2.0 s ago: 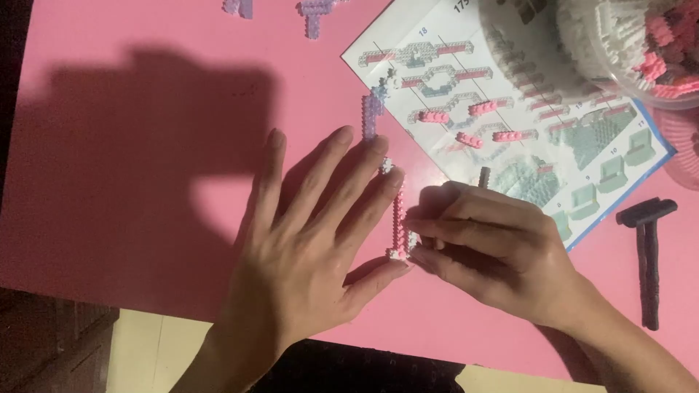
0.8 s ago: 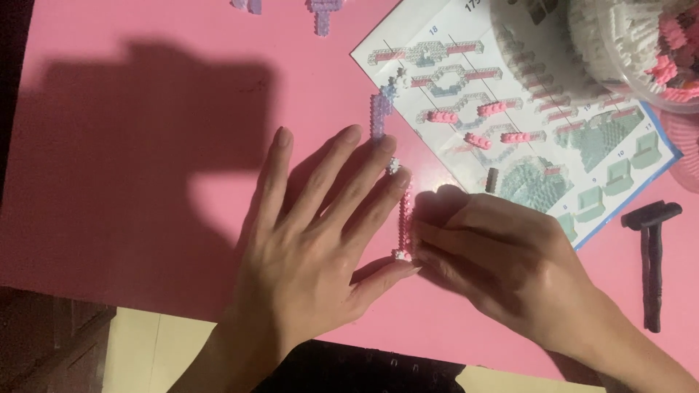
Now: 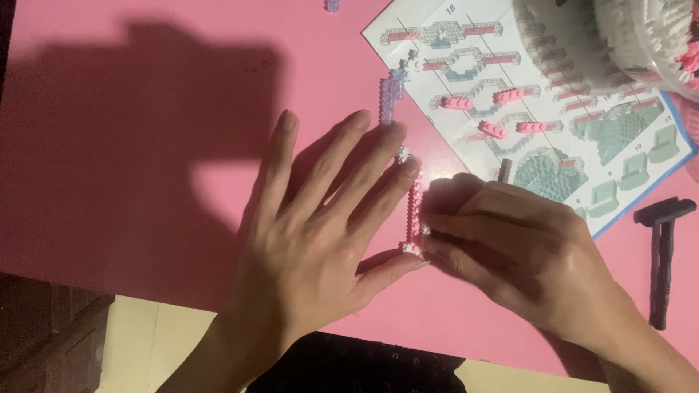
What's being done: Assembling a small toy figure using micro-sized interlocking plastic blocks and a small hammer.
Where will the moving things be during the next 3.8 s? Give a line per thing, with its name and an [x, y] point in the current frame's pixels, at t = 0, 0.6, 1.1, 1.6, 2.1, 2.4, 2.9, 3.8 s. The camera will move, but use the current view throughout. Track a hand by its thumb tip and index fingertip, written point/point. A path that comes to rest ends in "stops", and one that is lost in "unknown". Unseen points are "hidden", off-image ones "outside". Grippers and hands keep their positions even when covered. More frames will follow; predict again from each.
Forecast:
right hand: [426, 251]/[422, 225] [430, 251]/[427, 224] [431, 245]/[420, 230] [430, 246]/[431, 233] [433, 237]/[424, 227] [430, 233]/[423, 229] stops

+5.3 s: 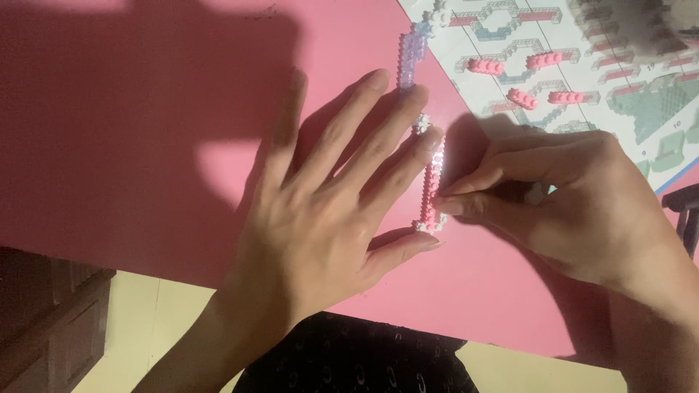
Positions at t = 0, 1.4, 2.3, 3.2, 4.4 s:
left hand: [439, 240]/[435, 126] [438, 238]/[433, 128] [443, 239]/[434, 124] [444, 239]/[434, 126] [460, 243]/[448, 131]
right hand: [443, 207]/[455, 213] [447, 210]/[449, 203] [449, 208]/[453, 205] [445, 207]/[448, 204] [430, 217]/[458, 210]

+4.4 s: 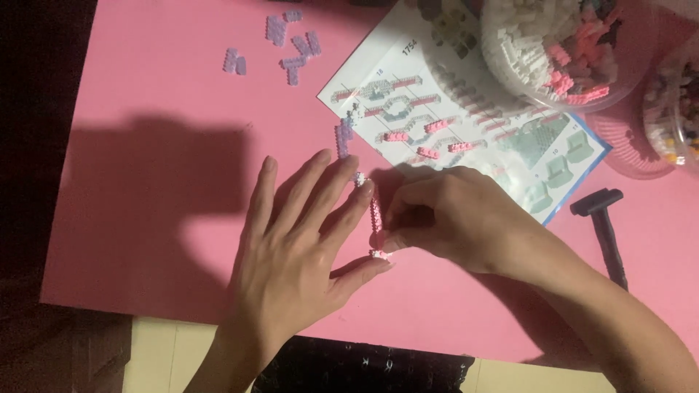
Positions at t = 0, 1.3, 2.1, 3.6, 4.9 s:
right hand: [379, 243]/[401, 235] [376, 247]/[396, 243] [375, 245]/[383, 242] [385, 249]/[397, 239] [384, 250]/[392, 237]

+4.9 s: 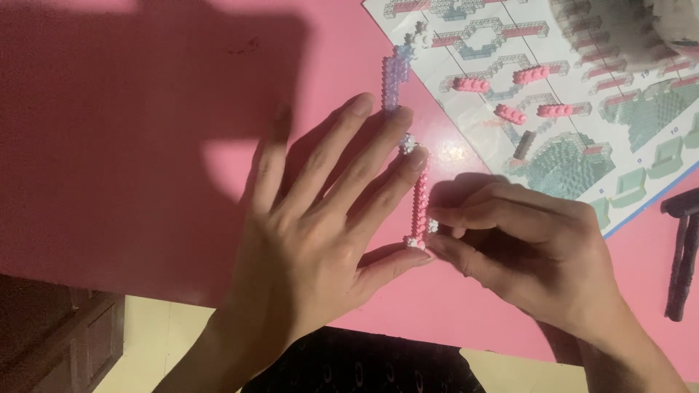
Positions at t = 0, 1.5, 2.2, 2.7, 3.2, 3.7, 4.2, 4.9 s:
small black hammer: [685, 247] [685, 247] [496, 260] [480, 261] [475, 261] [481, 268] [484, 270] [671, 266]
left hand: [438, 252]/[420, 151] [438, 260]/[420, 152] [447, 256]/[437, 151] [433, 258]/[431, 150] [444, 258]/[426, 151] [441, 249]/[425, 154] [444, 248]/[429, 149] [448, 253]/[449, 156]
right hand: [432, 250]/[446, 235] [673, 252]/outside [585, 287]/[558, 285] [537, 354]/[516, 292] [536, 322]/[519, 306] [528, 331]/[524, 320] [537, 346]/[527, 326] [679, 308]/[681, 321]

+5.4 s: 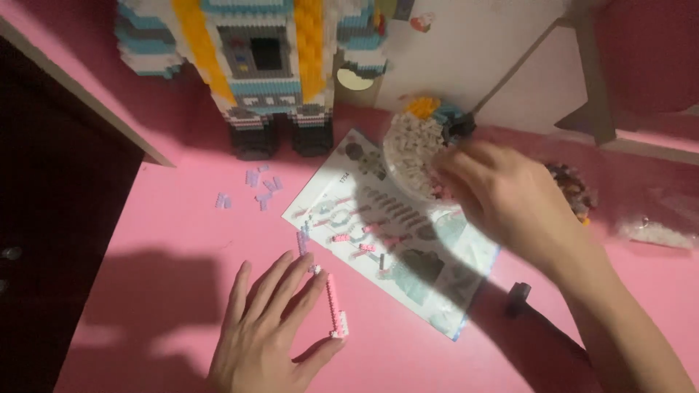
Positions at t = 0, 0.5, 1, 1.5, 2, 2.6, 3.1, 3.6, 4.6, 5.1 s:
small white block: hidden hidden [358, 312] [357, 312] [352, 307] [328, 294] stops
left hand: [343, 337]/[323, 274] [341, 331]/[320, 272] [337, 319]/[311, 266] [336, 318]/[309, 266] [332, 319]/[310, 266] [332, 321]/[309, 265] [337, 325]/[310, 264] [336, 325]/[310, 264] [339, 324]/[310, 262] [341, 328]/[309, 262]
right hand: [445, 185]/[438, 165] [433, 161]/[437, 173] [353, 313]/[358, 316] [362, 319]/[360, 298] [349, 319]/[356, 298] [328, 310]/[331, 287] stops

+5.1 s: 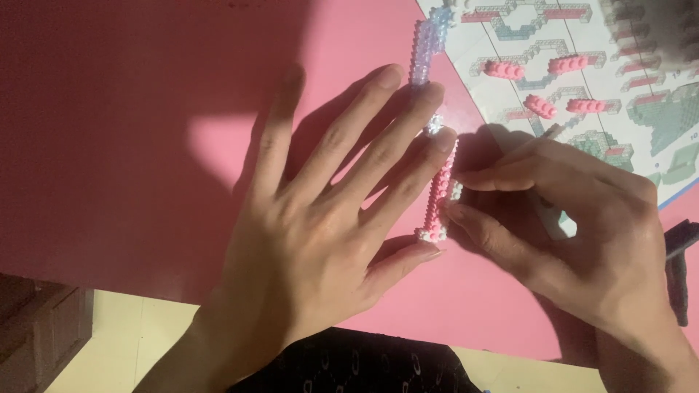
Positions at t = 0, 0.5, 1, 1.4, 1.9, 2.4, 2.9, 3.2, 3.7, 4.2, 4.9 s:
small white block: [457, 191] [455, 192] [454, 192] [449, 191] [437, 200] [438, 195] [437, 193] [443, 194] stops
left hand: [451, 247]/[451, 126] [448, 251]/[452, 125] [446, 249]/[449, 126] [445, 253]/[444, 125] [431, 260]/[441, 130] [437, 255]/[413, 170] [425, 259]/[439, 130] [428, 257]/[442, 122] [429, 255]/[437, 136] [439, 249]/[408, 172] [442, 248]/[443, 135]
right hand: [447, 223]/[465, 186] [445, 222]/[465, 186] [445, 222]/[464, 186] [436, 228]/[453, 181] [419, 229]/[439, 204] [410, 223]/[437, 205] [413, 214]/[447, 196] [420, 218]/[457, 191] [415, 220]/[456, 193] [424, 220]/[446, 213] [442, 206]/[467, 204]

